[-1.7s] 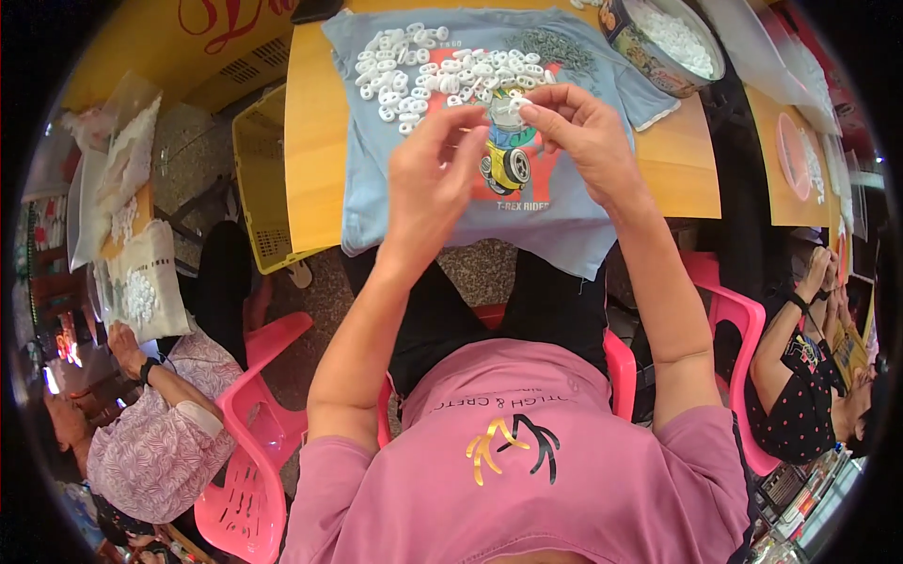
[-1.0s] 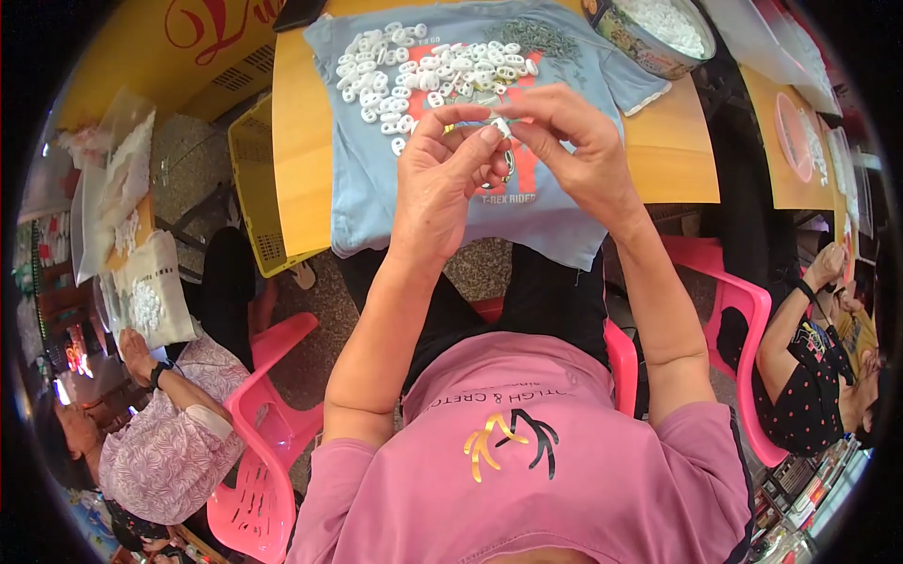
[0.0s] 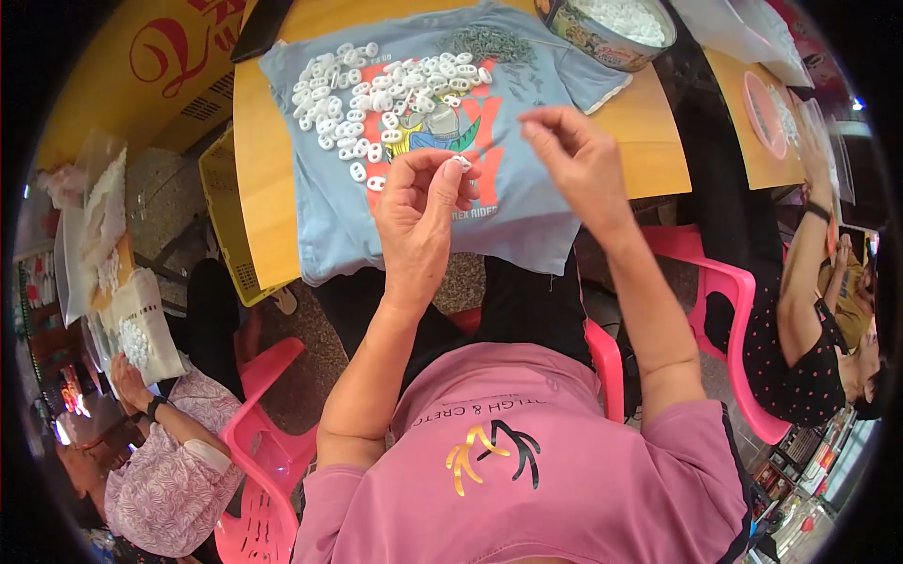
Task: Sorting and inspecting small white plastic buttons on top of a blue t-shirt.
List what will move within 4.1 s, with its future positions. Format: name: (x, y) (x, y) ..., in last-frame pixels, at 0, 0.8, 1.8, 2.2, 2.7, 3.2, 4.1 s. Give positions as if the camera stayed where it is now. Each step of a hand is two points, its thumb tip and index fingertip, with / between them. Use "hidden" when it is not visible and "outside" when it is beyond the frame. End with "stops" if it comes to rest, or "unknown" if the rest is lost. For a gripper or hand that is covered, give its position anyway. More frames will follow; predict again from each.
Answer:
white two-hole plastic button: (461, 162) (465, 168) (463, 170) (465, 177) (466, 178) (461, 173) (472, 189)
left hand: (452, 165)/(452, 158) (459, 168)/(460, 162) (460, 178)/(462, 170) (466, 188)/(464, 179) (470, 189)/(464, 180) (465, 182)/(459, 178) (467, 193)/(468, 193)
right hand: (527, 130)/(523, 126) (530, 83)/(538, 78) (493, 158)/(479, 152) (492, 162)/(477, 162) (489, 163)/(480, 161) (477, 170)/(470, 168) (496, 181)/(498, 172)

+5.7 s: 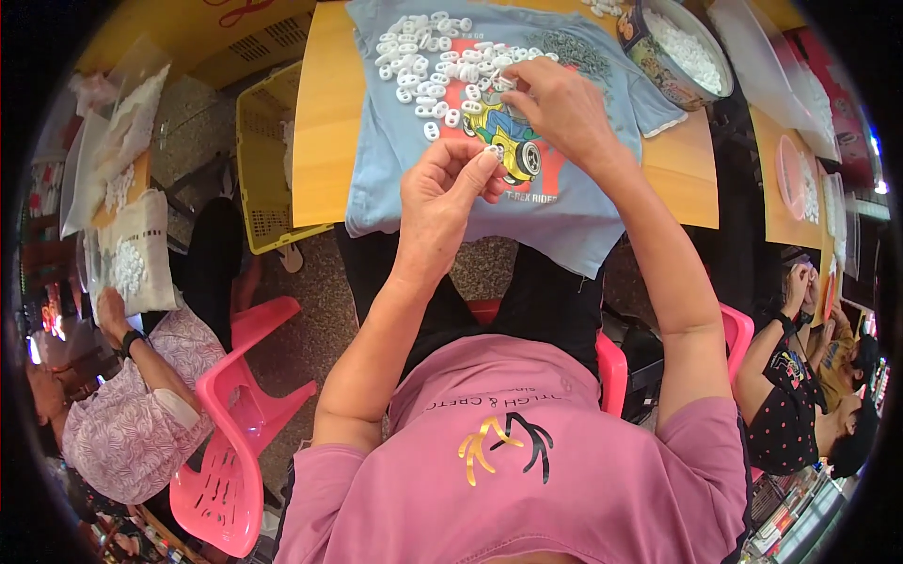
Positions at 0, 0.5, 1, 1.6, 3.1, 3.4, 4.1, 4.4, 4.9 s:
white two-hole plastic button: (494, 151) (498, 148) (519, 140) (530, 139) (536, 148) (537, 152) (539, 151) (538, 160) (519, 183)
white two-hole plastic button: hidden (521, 96) (542, 117) (557, 125) (561, 143) (560, 143) (545, 147) (543, 153) (519, 182)
left hand: (491, 155)/(491, 152) (497, 151)/(496, 151) (516, 142)/(517, 135) (526, 145)/(524, 137) (535, 153)/(532, 149) (537, 158)/(532, 154) (539, 158)/(537, 159) (527, 158)/(533, 148) (523, 190)/(555, 176)
right hand: (511, 90)/(518, 78) (535, 94)/(534, 91) (564, 112)/(548, 116) (570, 130)/(552, 128) (581, 146)/(565, 128) (575, 148)/(563, 129) (555, 161)/(550, 140) (559, 155)/(553, 117) (540, 187)/(540, 118)

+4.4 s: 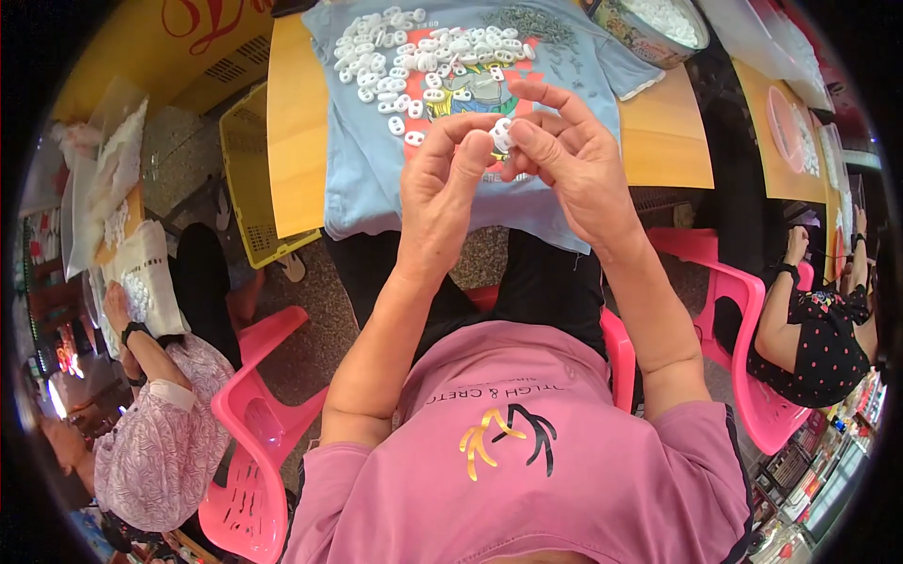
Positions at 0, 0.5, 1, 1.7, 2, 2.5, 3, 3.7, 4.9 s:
white two-hole plastic button: (499, 137) (480, 164) (243, 149) hidden hidden hidden hidden hidden hidden
white two-hole plastic button: (504, 130) (480, 162) (243, 149) hidden hidden hidden hidden hidden hidden
white two-hole plastic button: (461, 94) (461, 94) (461, 94) (481, 91) (497, 129) (497, 138) (518, 130) (518, 136) (511, 123)
left hand: (487, 137)/(494, 126) (483, 170)/(518, 151) (264, 139)/(252, 122) (409, 126)/(411, 98) (494, 142)/(497, 110) (492, 154)/(490, 134) (513, 139)/(513, 133) (514, 144)/(513, 137) (512, 127)/(508, 122)
right hand: (518, 129)/(510, 91) (500, 164)/(498, 95) (492, 92)/(487, 85) (487, 95)/(486, 86) (510, 120)/(502, 114) (516, 139)/(505, 129) (563, 105)/(564, 95) (575, 71)/(580, 67) (536, 114)/(520, 113)

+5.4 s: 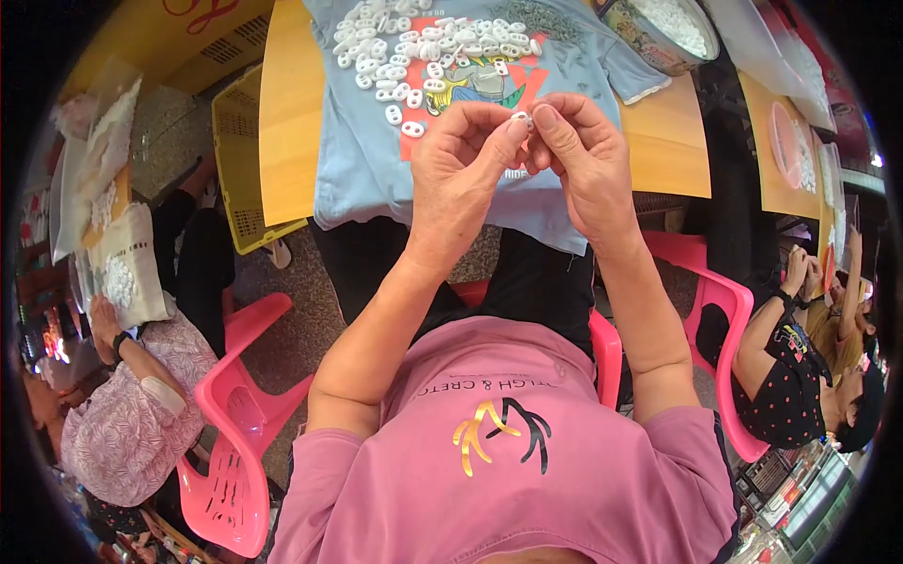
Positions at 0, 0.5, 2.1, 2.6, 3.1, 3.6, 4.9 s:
white two-hole plastic button: (522, 118) (520, 116) (508, 155) (431, 128) (417, 125) (451, 122) (474, 121)
white two-hole plastic button: hidden hidden hidden hidden (429, 85) (473, 103) (481, 113)
left hand: (523, 125)/(518, 118) (520, 125)/(516, 118) (502, 161)/(498, 155) (434, 136)/(431, 133) (416, 130)/(416, 126) (450, 125)/(448, 124) (470, 133)/(469, 127)
right hand: (546, 114)/(533, 109) (544, 116)/(534, 107) (518, 154)/(524, 161) (460, 87)/(461, 86) (435, 89)/(444, 74) (489, 110)/(470, 95) (498, 122)/(481, 106)

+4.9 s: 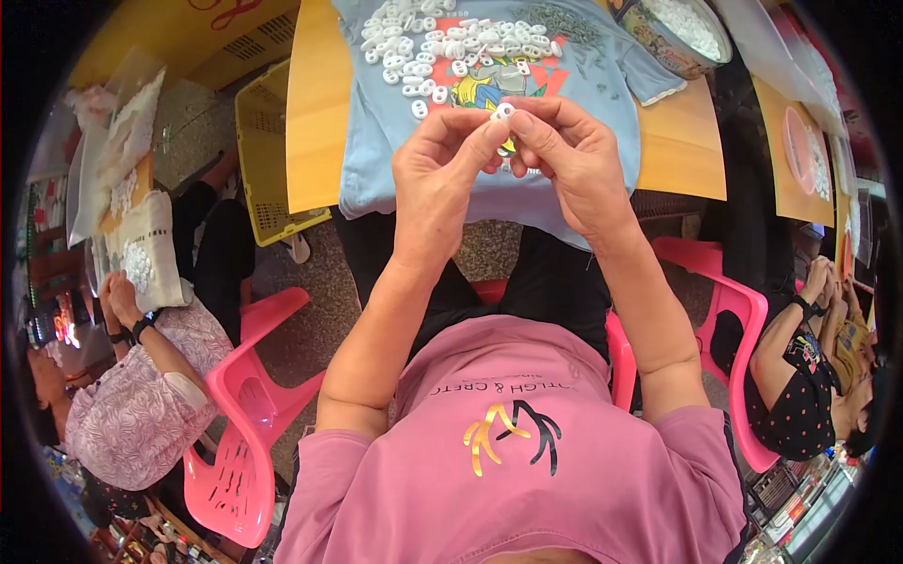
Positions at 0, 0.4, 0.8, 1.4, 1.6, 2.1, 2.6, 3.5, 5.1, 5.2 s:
white two-hole plastic button: (498, 117) (480, 151) (466, 161) hidden hidden hidden hidden hidden hidden hidden
white two-hole plastic button: (505, 110) (482, 148) (466, 160) hidden hidden hidden hidden hidden hidden hidden
white two-hole plastic button: (523, 68) (523, 68) (523, 68) (511, 65) (529, 61) (535, 137) (534, 146) stops
left hand: (495, 128)/(493, 123) (479, 150)/(514, 141) (458, 166)/(497, 159) (261, 120)/(245, 113) (286, 108)/(278, 96) (529, 146)/(529, 136) (525, 146)/(526, 141) stops
right hand: (521, 118)/(505, 103) (502, 154)/(501, 91) (486, 166)/(484, 97) (521, 68)/(534, 61) (533, 65)/(539, 65) (549, 144)/(540, 134) (598, 78)/(605, 74) (603, 66)/(605, 59) (590, 68)/(588, 61) (590, 66)/(588, 60)

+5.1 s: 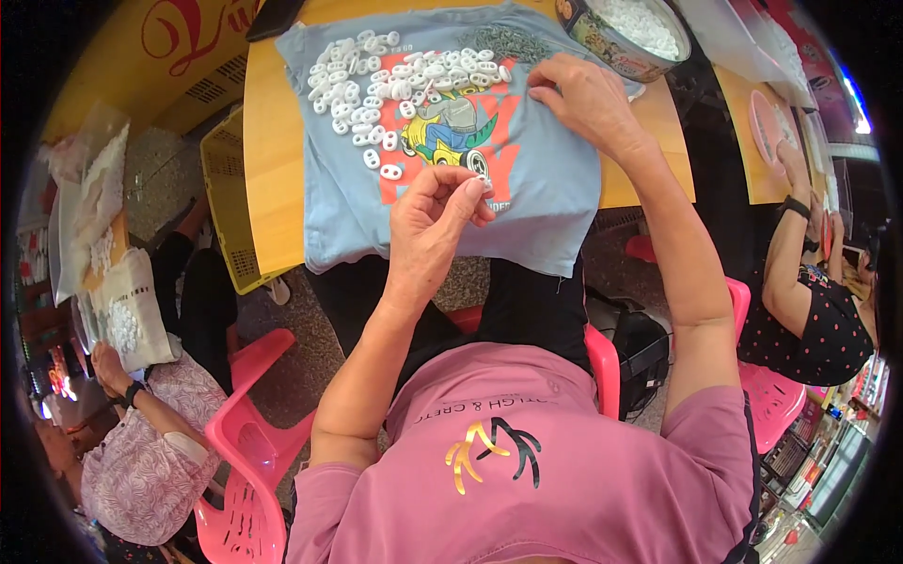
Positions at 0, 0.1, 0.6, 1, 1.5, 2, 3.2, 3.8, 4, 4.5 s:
small gray metal spring: hidden hidden hidden hidden hidden (552, 79) (550, 94) (541, 130) (525, 157) (520, 181)
right hand: (542, 86)/(541, 79) (543, 85)/(541, 77) (544, 90)/(543, 81) (550, 86)/(548, 78) (542, 83)/(537, 71) (562, 83)/(552, 75) (554, 87)/(553, 87) (554, 128)/(546, 123) (542, 159)/(530, 154) (540, 183)/(522, 170)

